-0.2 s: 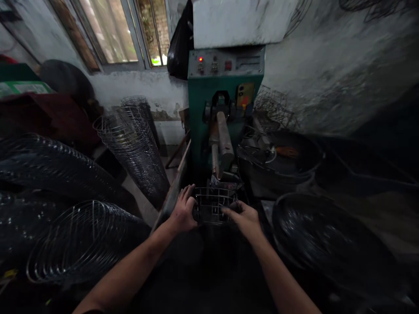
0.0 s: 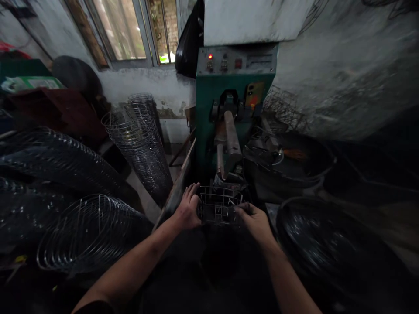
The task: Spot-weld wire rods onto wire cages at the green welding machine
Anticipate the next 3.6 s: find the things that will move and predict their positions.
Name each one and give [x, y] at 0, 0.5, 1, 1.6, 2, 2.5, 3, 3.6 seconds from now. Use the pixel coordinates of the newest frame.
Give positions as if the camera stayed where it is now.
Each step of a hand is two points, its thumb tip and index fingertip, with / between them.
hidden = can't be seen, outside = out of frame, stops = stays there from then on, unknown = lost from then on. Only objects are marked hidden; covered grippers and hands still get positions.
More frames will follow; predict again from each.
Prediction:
round wire cage: [219, 205] [220, 199] [217, 205] [221, 198] [225, 195] [225, 195] [227, 190] [227, 190]
bunch of short wire rods: [242, 208] [214, 204] [229, 205] [227, 210] hidden hidden hidden hidden
left hand: [205, 219]/[202, 203] [203, 208]/[203, 199] [205, 213]/[201, 202] [206, 208]/[205, 196] [210, 202]/[209, 194] [215, 207]/[210, 194] [222, 203]/[216, 185] [223, 201]/[217, 180]
right hand: [237, 207]/[237, 210] [212, 204]/[210, 206] [222, 205]/[222, 205] [220, 216]/[218, 211] [228, 212]/[220, 207] [226, 212]/[219, 210] [231, 203]/[224, 199] unknown

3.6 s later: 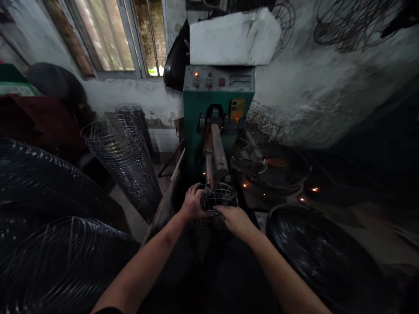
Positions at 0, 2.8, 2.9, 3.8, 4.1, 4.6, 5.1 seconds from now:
round wire cage: [217, 202] [215, 208] [216, 208] [217, 202] [216, 199] [215, 192] [215, 197]
bunch of short wire rods: hidden hidden hidden hidden [223, 213] [221, 230] hidden
left hand: [213, 215]/[206, 193] [200, 216]/[203, 199] [202, 218]/[204, 199] [208, 216]/[207, 191] [207, 208]/[205, 184] [206, 199]/[204, 177] unknown

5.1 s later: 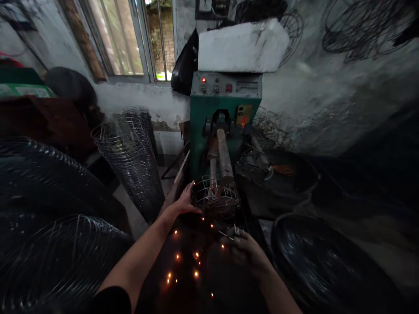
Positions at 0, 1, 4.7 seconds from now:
round wire cage: [219, 203] [221, 215] [221, 207]

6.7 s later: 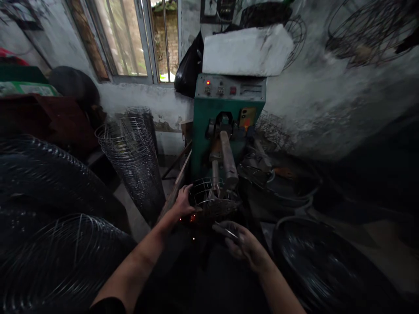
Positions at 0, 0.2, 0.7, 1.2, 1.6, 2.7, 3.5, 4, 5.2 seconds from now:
round wire cage: [215, 206] [214, 207] [220, 216] [223, 212] [222, 211] [218, 198] [218, 215] [221, 217] [223, 214]
bunch of short wire rods: [229, 233] [219, 219] hidden hidden hidden [230, 244] [232, 227] hidden hidden
right hand: [233, 232]/[219, 224] [214, 232]/[209, 215] [221, 230]/[215, 226] [224, 222]/[219, 217] [223, 220]/[220, 216] [224, 249]/[230, 250] [227, 218]/[226, 221] unknown

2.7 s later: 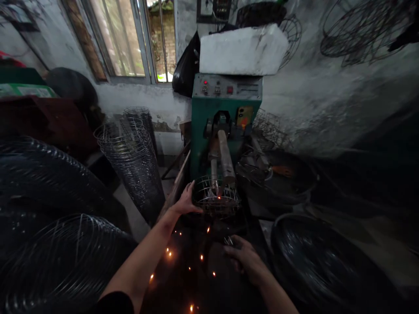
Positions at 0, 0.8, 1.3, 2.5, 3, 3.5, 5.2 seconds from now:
round wire cage: [217, 197] [217, 214] [220, 215] [222, 213] [223, 209] [220, 208] [211, 201]
bunch of short wire rods: [229, 242] [230, 224] hidden hidden hidden hidden [221, 228]
left hand: [202, 212]/[194, 181] [205, 228]/[203, 198] [209, 231]/[207, 200] [214, 229]/[211, 200] [217, 223]/[215, 196] [217, 214]/[214, 189] [200, 208]/[194, 186]
right hand: [223, 247]/[229, 247] [225, 216]/[224, 219] unknown

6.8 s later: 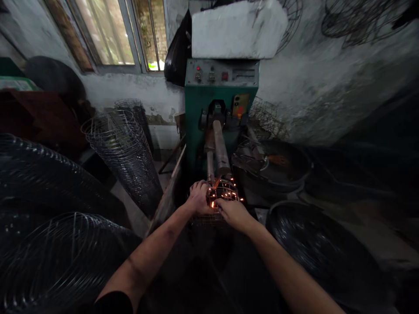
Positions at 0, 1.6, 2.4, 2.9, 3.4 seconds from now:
bunch of short wire rods: hidden [214, 210] hidden hidden [232, 212]
left hand: [214, 210]/[211, 191] [198, 208]/[194, 185] [213, 213]/[209, 191] [213, 210]/[209, 189] [211, 202]/[207, 182]
right hand: [220, 209]/[215, 205] [210, 224]/[204, 205] [219, 212]/[214, 208] [220, 210]/[216, 204] [231, 214]/[226, 210]

